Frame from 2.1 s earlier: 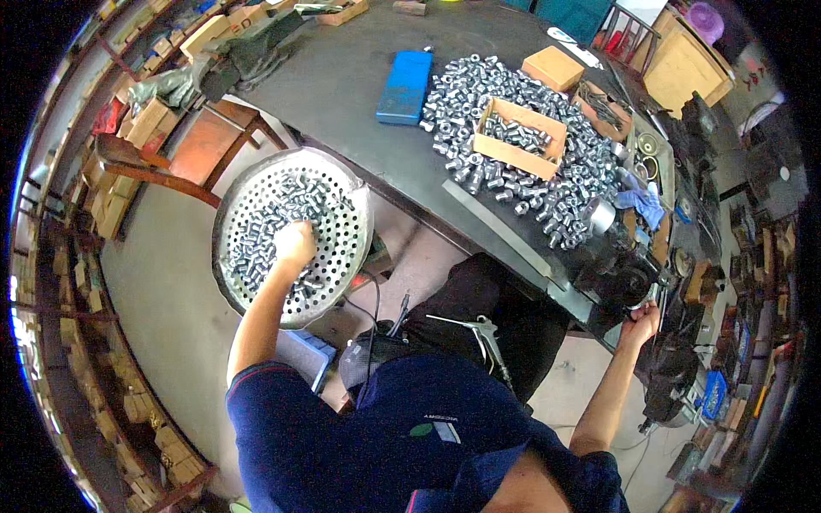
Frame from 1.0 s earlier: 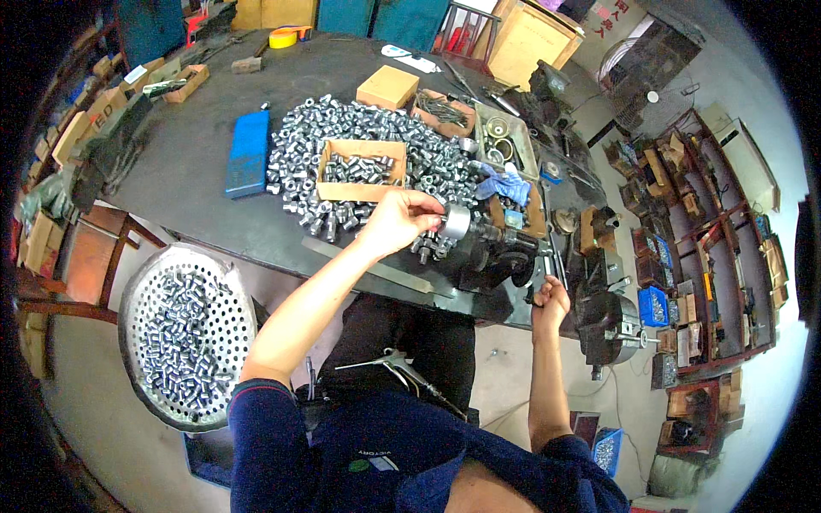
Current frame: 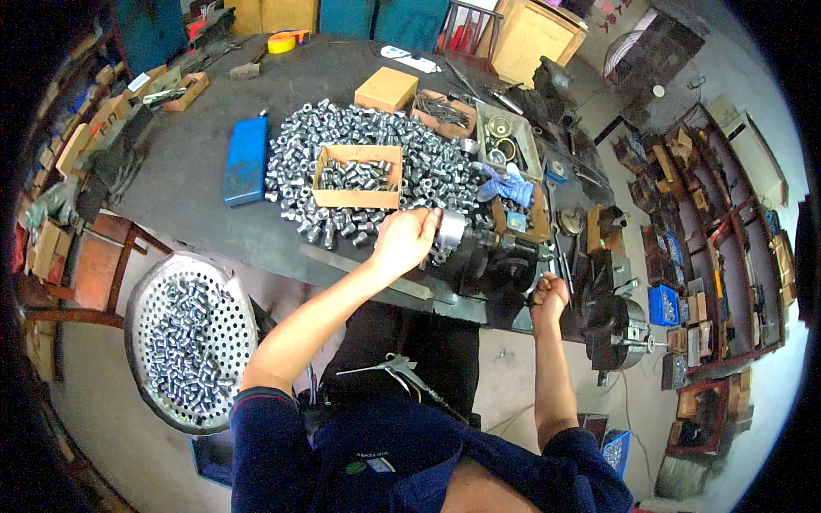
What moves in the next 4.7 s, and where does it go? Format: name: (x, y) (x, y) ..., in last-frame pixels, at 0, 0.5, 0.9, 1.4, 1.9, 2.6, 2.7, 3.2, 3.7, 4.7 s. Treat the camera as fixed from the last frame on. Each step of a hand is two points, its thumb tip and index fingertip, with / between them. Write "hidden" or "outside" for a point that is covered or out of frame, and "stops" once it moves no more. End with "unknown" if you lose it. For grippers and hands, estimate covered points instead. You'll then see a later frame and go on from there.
black metal crank handle: (531, 296) (562, 274) (546, 243) (534, 300) (539, 290) (529, 292) (532, 295) (535, 297) (554, 242) (562, 257)
small silver metal fitting: (436, 223) (434, 222) (414, 196) hidden hidden hidden hidden hidden hidden hidden
small silver metal fitting: hidden hidden hidden hidden hidden (321, 254) (390, 236) (437, 222) stops
left hand: (440, 212)/(424, 227) (435, 211)/(420, 235) (416, 197)/(402, 216) (315, 213)/(309, 202) (214, 324)/(209, 322) (319, 260)/(320, 247) (384, 243)/(387, 232) (434, 226)/(438, 219) (438, 216)/(426, 232) (437, 212)/(425, 232)
right hand: (553, 275)/(547, 274) (594, 265)/(585, 260) (557, 225)/(552, 222) (561, 282)/(555, 279) (554, 271)/(548, 264) (553, 277)/(546, 272) (553, 277)/(547, 273) (558, 284)/(553, 280) (573, 224)/(565, 219) (589, 240)/(584, 235)

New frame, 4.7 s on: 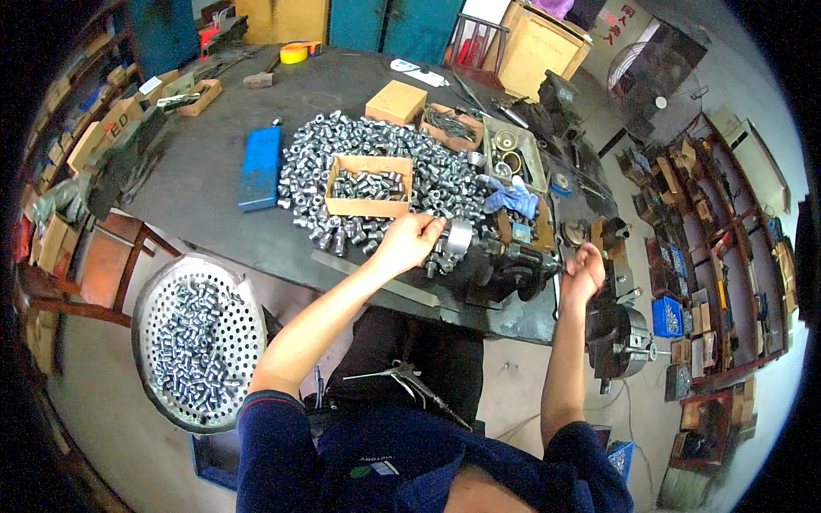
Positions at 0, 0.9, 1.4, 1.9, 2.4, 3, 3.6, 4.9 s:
black metal crank handle: (564, 267) (552, 315) (542, 300) (536, 304) (536, 304) (539, 306) (552, 262) (564, 259)
small silver metal fitting: hidden hidden hidden hidden (390, 239) (446, 232) (448, 234) (382, 184)
left hand: (445, 222)/(433, 242) (335, 200)/(326, 189) (224, 361)/(218, 362) (219, 365)/(216, 362) (386, 243)/(387, 242) (442, 232)/(445, 228) (445, 236)/(448, 229) (381, 182)/(370, 184)
right hand: (591, 250)/(586, 245) (580, 297)/(570, 293) (558, 282)/(553, 274) (557, 287)/(550, 283) (556, 289)/(550, 283) (561, 291)/(554, 289) (565, 244)/(558, 239) (592, 242)/(582, 240)

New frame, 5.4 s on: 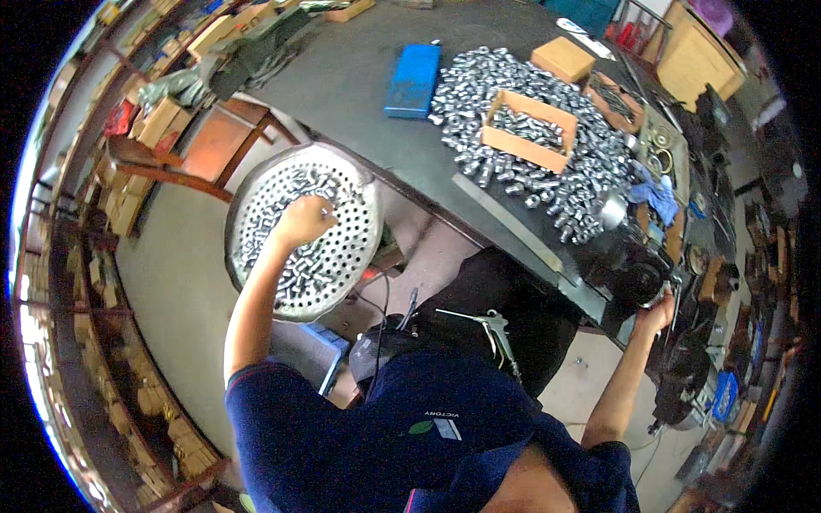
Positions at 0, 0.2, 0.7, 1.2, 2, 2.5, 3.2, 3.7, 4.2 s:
black metal crank handle: (644, 309) (645, 310) (642, 309) (639, 315) (661, 277) (650, 300) (667, 269) (654, 323) (642, 318)
small silver metal fitting: hidden hidden (472, 194) (596, 199) (591, 198) (596, 204) (555, 178) hidden hidden
left hand: (334, 222)/(329, 213) (318, 250)/(312, 247) (466, 196)/(468, 186) (590, 200)/(593, 197) (592, 202)/(596, 197) (595, 198)/(594, 205) (571, 184)/(557, 201) (527, 114)/(518, 119) (324, 211)/(320, 203)
right hand: (664, 290)/(663, 282) (664, 292)/(663, 286) (664, 298)/(660, 292) (665, 307)/(660, 300) (680, 274)/(675, 266) (669, 279)/(663, 273) (683, 277)/(681, 274) (686, 318)/(680, 310) (667, 312)/(664, 303)

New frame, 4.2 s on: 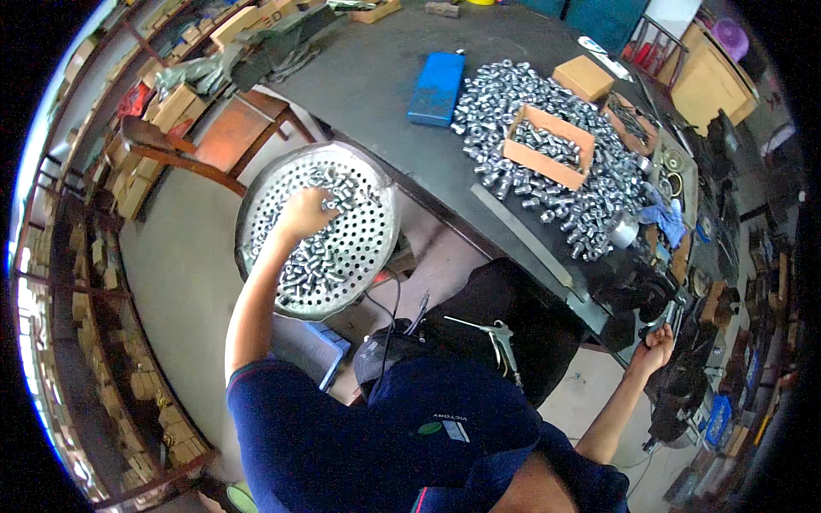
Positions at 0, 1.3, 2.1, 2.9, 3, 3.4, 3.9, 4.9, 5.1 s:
black metal crank handle: (644, 337) (640, 337) (639, 339) (686, 290) (674, 297) (646, 337) (684, 303) (643, 335) (646, 332)
small silver metal fitting: hidden (568, 203) (609, 218) (607, 218) (610, 218) (609, 219) (605, 214) hidden hidden
left hand: (342, 209)/(339, 201) (564, 208)/(563, 205) (607, 216)/(609, 212) (611, 210)/(597, 225) (614, 212)/(599, 224) (613, 213)/(598, 217) (608, 208)/(592, 214) (339, 229)/(336, 225) (321, 247)/(319, 242)
right hand: (668, 332)/(666, 324) (665, 335)/(663, 328) (665, 336)/(662, 328) (708, 289)/(705, 280) (696, 285)/(691, 278) (675, 332)/(668, 326) (712, 299)/(706, 291) (672, 325)/(668, 319) (671, 319)/(668, 313)

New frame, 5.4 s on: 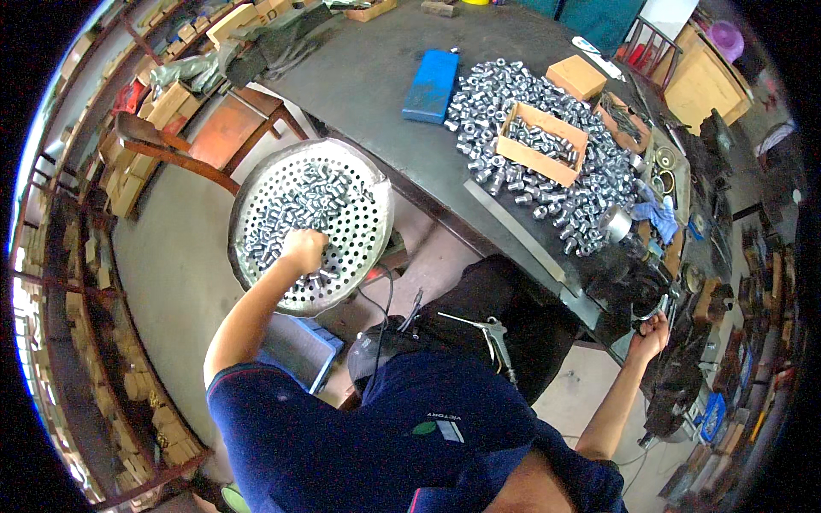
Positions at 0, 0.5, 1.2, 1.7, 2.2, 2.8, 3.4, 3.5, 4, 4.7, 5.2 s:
black metal crank handle: (638, 330) (634, 324) (635, 331) (678, 295) (638, 334) (672, 312) (672, 298) (660, 325) (640, 324) (635, 325) (636, 333)
small silver metal fitting: hidden (364, 208) (601, 214) (601, 216) (601, 216) (595, 212) (557, 148) hidden hidden hidden hidden
small silver metal fitting: hidden hidden hidden hidden hidden hidden hidden hidden hidden (578, 204) (603, 213)
left hand: (315, 256)/(317, 249) (363, 216)/(365, 211) (596, 213)/(601, 211) (600, 210)/(597, 216) (602, 211)/(594, 212) (597, 207)/(582, 216) (562, 148)/(552, 141) (537, 151)/(531, 136) (327, 236)/(318, 235) (572, 208)/(575, 205) (600, 214)/(603, 213)
right hand: (663, 317)/(659, 310) (659, 317)/(656, 313) (661, 325)/(657, 319) (705, 288)/(699, 279) (665, 326)/(659, 321) (703, 312)/(698, 303) (703, 295)/(700, 286) (695, 323)/(692, 313) (662, 310)/(660, 300) (659, 316)/(657, 309) (666, 329)/(660, 322)

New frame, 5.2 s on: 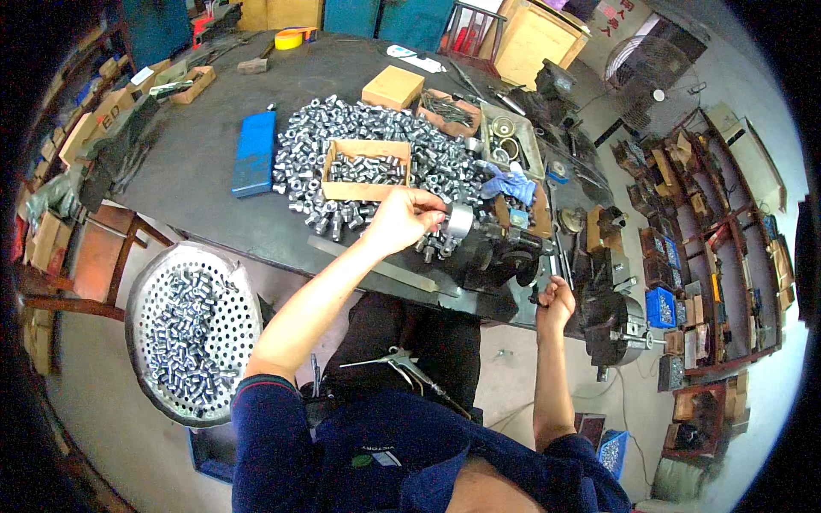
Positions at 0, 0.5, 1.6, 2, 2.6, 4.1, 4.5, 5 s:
black metal crank handle: (536, 296) (539, 295) (534, 293) (555, 242) (551, 244) (530, 290) (532, 290) (537, 297)
small silver metal fitting: hidden hidden hidden hidden hidden (269, 245) (398, 229) (450, 214)
left hand: (442, 216)/(446, 214) (442, 215)/(445, 215) (446, 208)/(433, 222) (437, 206)/(425, 221) (384, 163)/(370, 160) (270, 240)/(272, 239) (397, 227)/(400, 228) (442, 220)/(446, 213)
right hand: (564, 279)/(555, 276) (569, 277)/(560, 275) (556, 274)/(549, 272) (581, 221)/(573, 218) (576, 223)/(569, 218) (553, 271)/(547, 269) (554, 274)/(548, 271) (557, 280)/(550, 277)

